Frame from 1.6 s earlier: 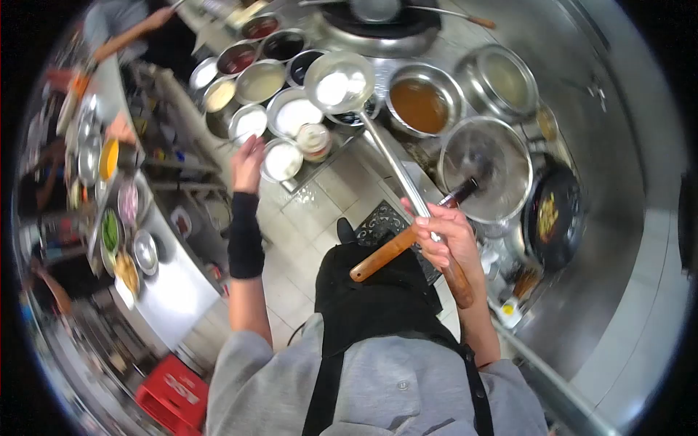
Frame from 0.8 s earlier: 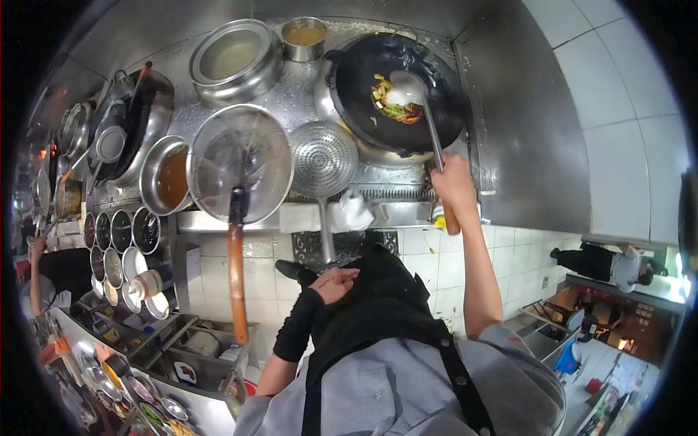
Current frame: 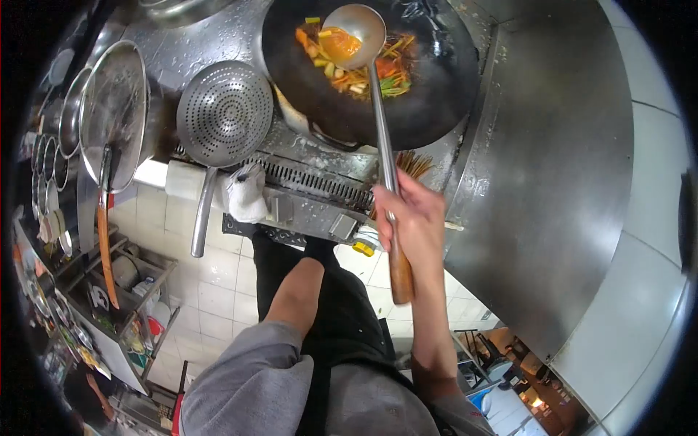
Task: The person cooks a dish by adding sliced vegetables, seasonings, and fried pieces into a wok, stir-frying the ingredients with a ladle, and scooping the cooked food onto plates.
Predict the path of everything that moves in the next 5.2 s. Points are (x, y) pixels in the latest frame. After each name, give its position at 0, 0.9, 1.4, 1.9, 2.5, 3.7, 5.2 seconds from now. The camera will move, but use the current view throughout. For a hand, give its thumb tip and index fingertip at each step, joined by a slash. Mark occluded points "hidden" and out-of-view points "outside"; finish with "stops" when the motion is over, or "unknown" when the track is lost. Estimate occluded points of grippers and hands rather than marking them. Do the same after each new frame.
long steel ladle with wooden handle: (381, 120) (423, 171) (282, 187) (192, 130) (107, 188) (424, 169) (369, 202)
steel bowl for fried pieces: (89, 357) (89, 357) (89, 357) (91, 356) (84, 369) (158, 166) (104, 358)
batch of golden fried pieces: (89, 356) (89, 356) (89, 356) (90, 356) (84, 368) (197, 92) (359, 60)
left hand: (334, 215)/(342, 220) (224, 343)/(229, 342) (121, 361)/(121, 360) (97, 357)/(98, 355) (93, 374)/(96, 374) (103, 187)/(102, 196) (115, 363)/(117, 359)
right hand: (382, 195)/(379, 177) (405, 202)/(406, 212) (301, 240)/(317, 246) (210, 178)/(236, 183) (114, 209)/(134, 206) (390, 229)/(385, 233) (338, 214)/(348, 242)

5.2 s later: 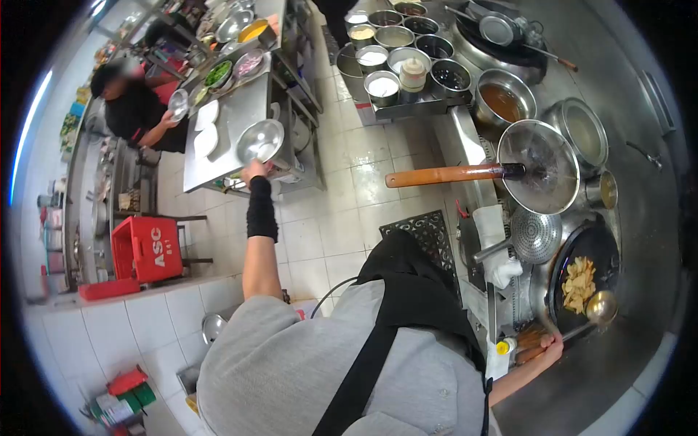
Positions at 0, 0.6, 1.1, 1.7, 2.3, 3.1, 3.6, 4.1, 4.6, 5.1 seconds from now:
long steel ladle with wooden handle: (574, 332) (568, 338) (577, 349) (573, 340) (565, 337) (566, 348) (568, 362) (568, 350) (567, 334) (568, 342)
black wok: (586, 279) (586, 279) (585, 286) (577, 292) (578, 290) (579, 292) (581, 286) (577, 292) (574, 288) (580, 292)
steel bowl for fried pieces: (261, 142) (248, 103) (248, 103) (248, 103) hidden hidden hidden hidden hidden hidden
batch of golden fried pieces: (579, 284) (579, 284) (579, 284) (598, 286) (590, 286) (584, 295) (584, 298) (595, 298) (599, 286) (588, 297)
left hand: (257, 158)/(261, 160) (468, 144)/(480, 135) (564, 316)/(560, 308) (538, 329)/(533, 329) (543, 331)/(538, 327) (556, 334)/(551, 331) (554, 325)/(552, 325) (531, 333)/(533, 334) (527, 328)/(527, 328) (553, 331)/(552, 330)
right hand: (558, 327)/(555, 337) (543, 348)/(543, 347) (553, 364)/(554, 359) (542, 370)/(550, 363) (535, 364)/(544, 357) (544, 378)/(550, 369) (541, 399)/(548, 388) (537, 382)/(549, 373) (534, 365)/(546, 358) (544, 374)/(553, 364)

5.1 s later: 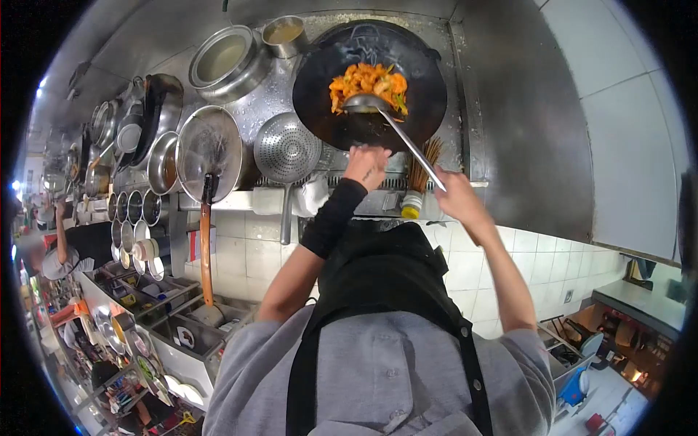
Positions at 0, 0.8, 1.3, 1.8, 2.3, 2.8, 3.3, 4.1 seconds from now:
long steel ladle with wooden handle: (406, 140) (235, 43) (317, 50) (404, 143) (416, 165) (419, 161) (408, 142) (426, 158)
black wok: (370, 92) (360, 75) (354, 77) (367, 96) (366, 92) (365, 87) (366, 98) (366, 90)
batch of golden fried pieces: (369, 87) (363, 79) (347, 88) (363, 84) (362, 98) (369, 88) (366, 66) (360, 94)
left hand: (385, 160)/(384, 163) (389, 154)/(383, 142) (379, 143)/(378, 142) (386, 154)/(380, 162) (377, 149)/(377, 153) (381, 156)/(377, 159) (373, 185)/(378, 182) (372, 170)/(380, 167)
right hand: (442, 187)/(435, 166) (242, 41)/(243, 42) (347, 82)/(350, 89) (432, 195)/(429, 173) (454, 212)/(447, 187) (456, 222)/(451, 195) (435, 207)/(435, 183) (461, 218)/(458, 194)

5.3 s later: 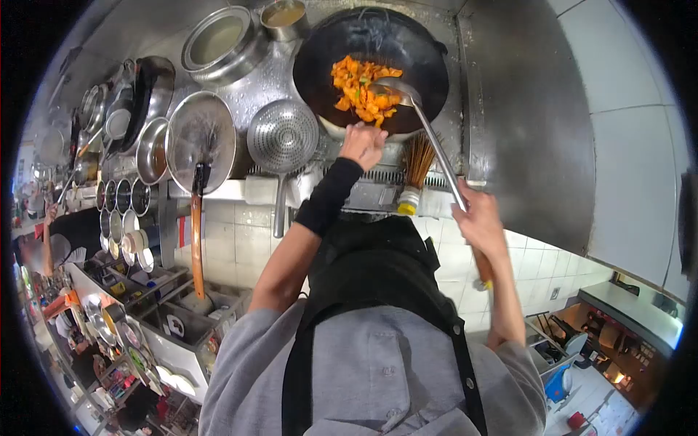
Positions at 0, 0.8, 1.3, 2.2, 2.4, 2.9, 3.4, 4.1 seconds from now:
long steel ladle with wooden handle: (433, 142) (418, 159) (415, 151) (438, 134) (433, 141) (414, 124) (414, 124) (423, 131)
black wok: (371, 72) (374, 93) (368, 75) (373, 69) stops
white cloth: (304, 185) (304, 185) (304, 185) (308, 181) (328, 170) (379, 194) (367, 212) (367, 141)
left hand: (382, 139)/(377, 146) (386, 148)/(381, 155) (380, 138)/(378, 140) (293, 167)/(318, 165) (325, 158)/(337, 158) (375, 180)/(371, 174) (342, 200)/(344, 193) (364, 114)/(371, 132)
right hand: (460, 207)/(457, 190) (453, 213)/(448, 188) (439, 222)/(442, 196) (455, 206)/(461, 181) (452, 212)/(457, 190) (394, 200)/(394, 180) (389, 216)/(386, 202) (427, 182)/(429, 172)

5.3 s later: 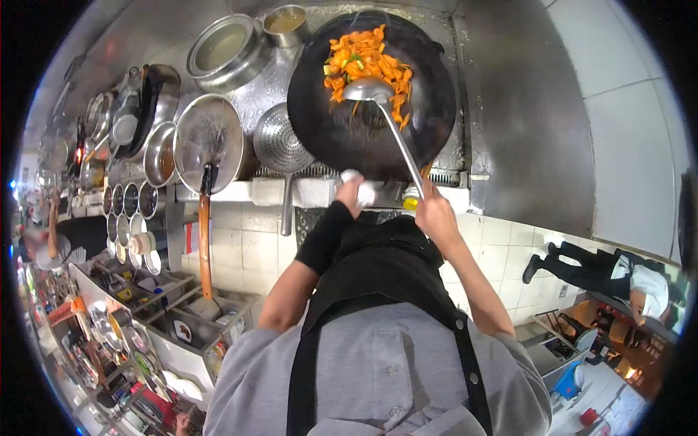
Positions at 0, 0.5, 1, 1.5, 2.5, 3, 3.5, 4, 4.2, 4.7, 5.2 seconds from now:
long steel ladle with wooden handle: (400, 142) (414, 127) (380, 161) (371, 159) (334, 315) (307, 342) (230, 376) (160, 357) (161, 351) (164, 351) (160, 361)
black wok: (371, 96) (355, 98) (364, 122) (344, 123) (301, 354) (294, 371) (264, 393) (236, 393) (233, 390) (234, 390) (244, 392)
white cloth: (359, 189) (346, 170) (333, 187) (332, 217) (349, 326) (342, 343) (313, 358) (270, 363) (262, 357) (261, 357) (268, 354)
batch of golden fried pieces: (366, 68) (355, 97) (351, 125) (335, 128) (296, 341) (303, 366) (263, 388) (239, 387) (235, 384) (238, 384) (247, 383)
left hand: (365, 180)/(365, 180) (348, 162)/(348, 168) (343, 200)/(338, 186) (345, 217)/(340, 209) (338, 324)/(342, 323) (335, 344)/(337, 344) (311, 358)/(310, 356) (272, 364)/(275, 364) (265, 359)/(269, 359) (264, 357)/(266, 357) (272, 356)/(273, 356)
right hand: (423, 202)/(428, 182) (418, 174)/(422, 179) (410, 180)/(388, 181) (405, 216)/(396, 204) (365, 282)/(356, 286) (303, 311)/(313, 317) (224, 345)/(233, 349) (164, 342)/(167, 343) (169, 336)/(171, 335) (170, 331)/(166, 334) (161, 338)/(164, 341)

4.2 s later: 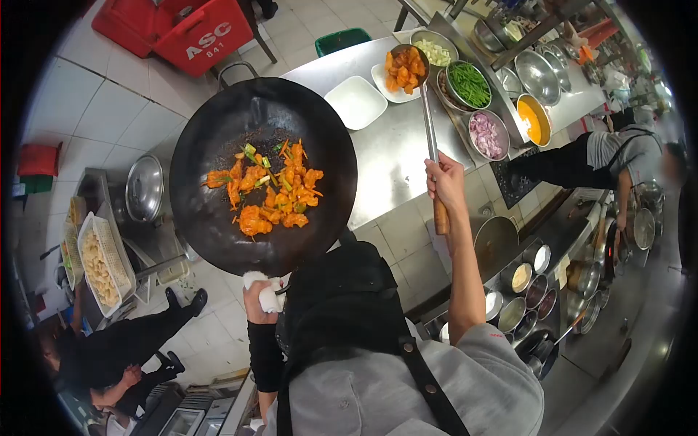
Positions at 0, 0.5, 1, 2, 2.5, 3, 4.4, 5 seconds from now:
long steel ladle with wooden handle: (430, 129) (426, 122) (426, 130) (267, 277) (348, 185) (402, 139) (330, 210) (298, 278)
black wok: (263, 177) (260, 183) (251, 190) (237, 230) (252, 201) (258, 206) (241, 206) (253, 217)
batch of golden fried pieces: (267, 187) (265, 194) (259, 201) (242, 227) (257, 195) (264, 202) (245, 204) (255, 209)
left hand: (262, 282)/(260, 275) (266, 284)/(264, 278) (260, 279)/(262, 275) (263, 287)/(264, 292) (263, 283)/(264, 284) (257, 290)/(259, 288) (261, 281)/(263, 283) (253, 291)/(257, 289)
right hand: (427, 162)/(425, 164) (428, 167)/(435, 149) (440, 194)/(431, 176) (323, 290)/(313, 289) (410, 240)/(390, 227) (413, 175)/(413, 156) (372, 262)/(365, 234) (346, 307)/(333, 303)

